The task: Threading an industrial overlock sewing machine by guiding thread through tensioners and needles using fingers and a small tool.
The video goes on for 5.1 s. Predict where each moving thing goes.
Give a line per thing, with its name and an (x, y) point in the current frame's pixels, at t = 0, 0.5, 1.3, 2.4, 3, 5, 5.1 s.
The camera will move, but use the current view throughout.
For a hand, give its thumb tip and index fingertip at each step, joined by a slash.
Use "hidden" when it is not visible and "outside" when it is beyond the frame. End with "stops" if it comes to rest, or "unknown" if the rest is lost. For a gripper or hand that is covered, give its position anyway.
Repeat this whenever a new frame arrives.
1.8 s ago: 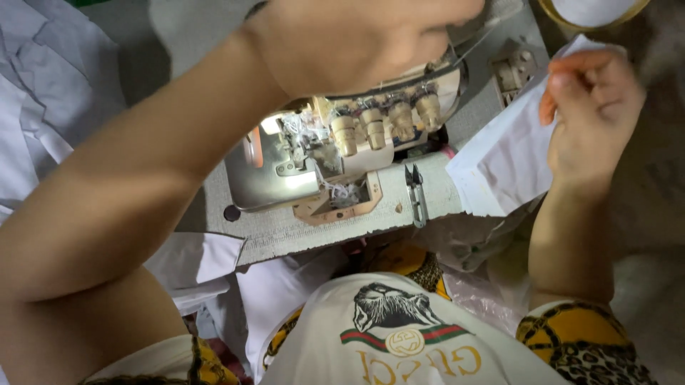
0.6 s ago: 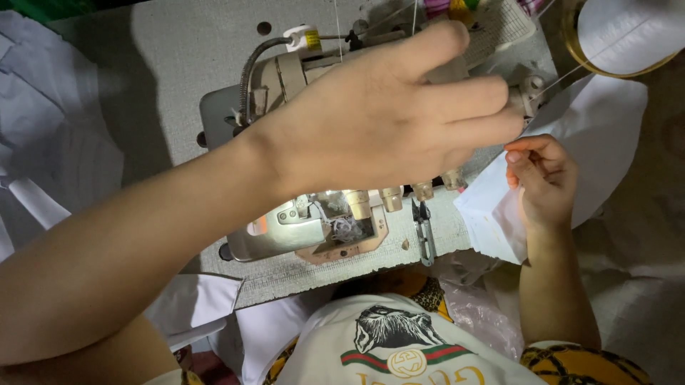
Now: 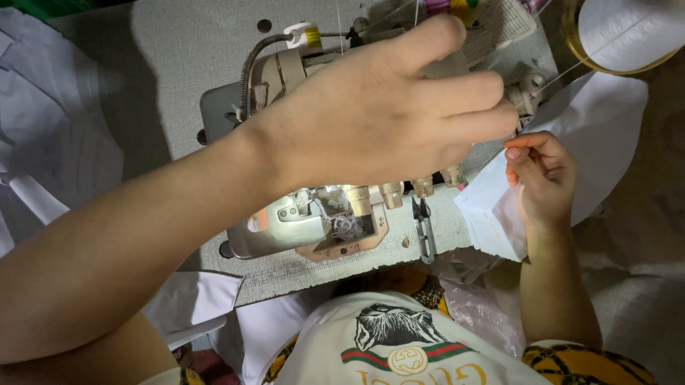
white thread strand: (551, 82) (553, 81) (564, 74) (560, 76) hidden (496, 121) (489, 110)
left hand: (462, 115)/(428, 137) (472, 111)/(447, 125) (470, 112)/(439, 122) (459, 117)/(426, 135) (460, 135)/(459, 132) (477, 77)/(464, 97) (469, 100)/(461, 101)
right hand: (510, 148)/(511, 149) (510, 148)/(510, 149) (510, 149)/(509, 148) (509, 149)/(508, 147) (530, 144)/(530, 145) unknown

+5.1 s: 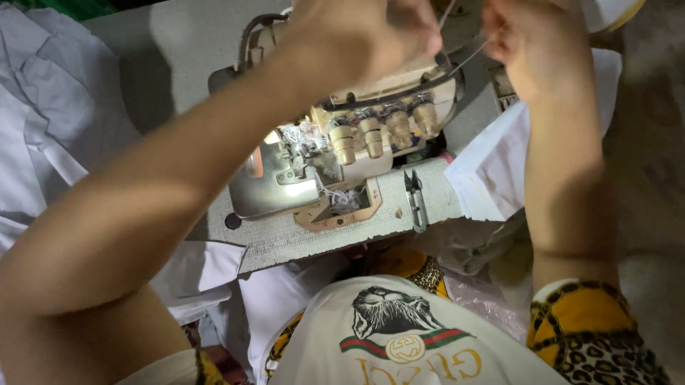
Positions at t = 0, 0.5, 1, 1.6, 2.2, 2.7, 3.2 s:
metal tweezers: hidden (507, 68) (489, 83) stops
white thread strand: (462, 60) (437, 23) (442, 32) (436, 41) (437, 45) (439, 46) (436, 52)
left hand: (438, 42)/(433, 47) (433, 50)/(431, 57) (435, 60)/(429, 65) (427, 73)/(425, 74) (431, 78)/(430, 74) (430, 79)/(428, 72) (421, 84)/(419, 81)
right hand: outside (511, 82)/(518, 78) (492, 95)/(496, 94) stops

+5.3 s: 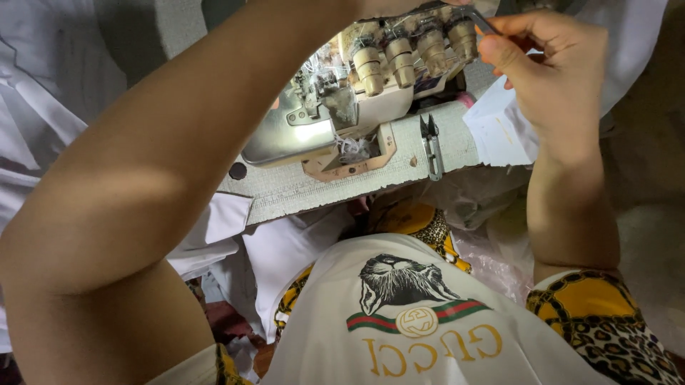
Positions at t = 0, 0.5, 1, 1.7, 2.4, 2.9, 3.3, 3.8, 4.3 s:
right hand: (483, 37)/(488, 24) (480, 29)/(481, 29) (473, 25)/(479, 27) (485, 22)/(512, 54) (478, 25)/(507, 49) (484, 19)/(518, 48) (474, 16)/(509, 49) (491, 23)/(526, 50) (495, 16)/(547, 50)

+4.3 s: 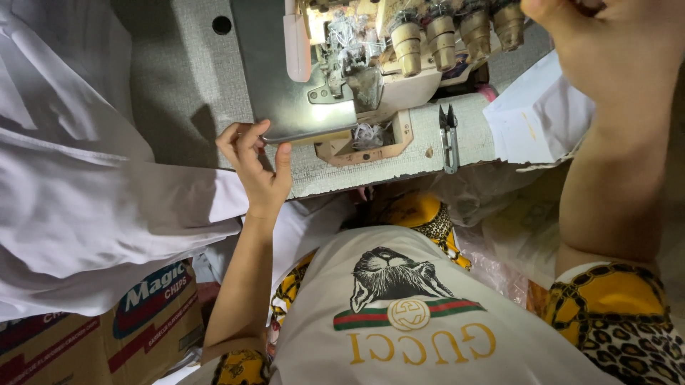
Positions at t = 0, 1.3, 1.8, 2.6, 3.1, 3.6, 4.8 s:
metal tweezers: hidden hidden hidden hidden (519, 13) (508, 21) (526, 9)
left hand: (284, 145)/(267, 124) (282, 146)/(267, 125) (284, 142)/(266, 124) (285, 140)/(267, 123) (421, 97)/(427, 74) (471, 24)/(469, 33) (454, 70)/(447, 43)

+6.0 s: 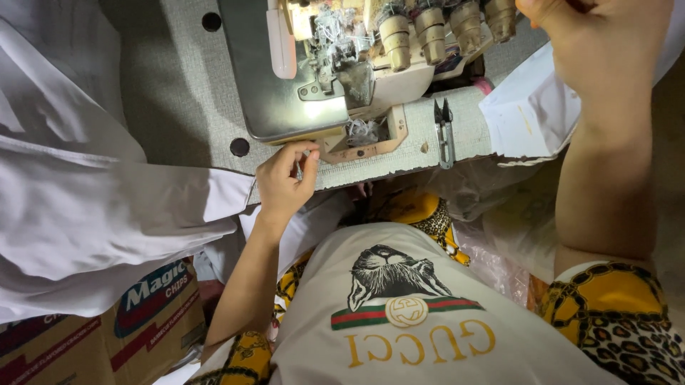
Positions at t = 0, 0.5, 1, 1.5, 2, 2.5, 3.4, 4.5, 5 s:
metal tweezers: hidden hidden hidden hidden (509, 20) (491, 41) (442, 65) outside outside
left hand: (313, 152)/(315, 149) (312, 152)/(314, 149) (312, 152)/(315, 149) (312, 152)/(315, 148) (334, 148)/(343, 149) (489, 72)/outside (477, 65)/(459, 11) (466, 52)/(461, 12) (461, 52)/(463, 14)

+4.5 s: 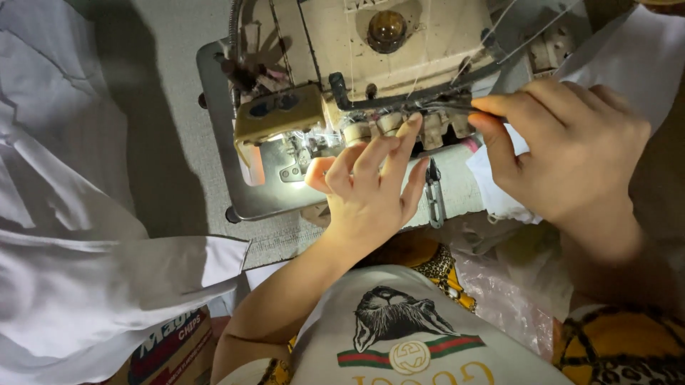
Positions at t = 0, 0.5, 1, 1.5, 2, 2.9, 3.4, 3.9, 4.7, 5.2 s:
metal tweezers: (458, 107) (468, 104) (463, 103) (473, 104) (471, 101) (531, 98) (479, 112) (492, 103) (472, 102) (464, 102)
left hand: (424, 154)/(415, 122) (420, 152)/(417, 122) (404, 143)/(415, 131) (402, 146)/(417, 124) (400, 152)/(418, 122) (398, 154)/(419, 124) stops
right hand: (477, 102)/(484, 107) (497, 94)/(496, 109) (480, 96)/(485, 102) (497, 91)/(498, 106) (487, 89)/(494, 97) (542, 96)/(548, 86) (503, 104)/(502, 114) (507, 97)/(511, 105) (513, 90)/(498, 107) (482, 97)/(486, 100)

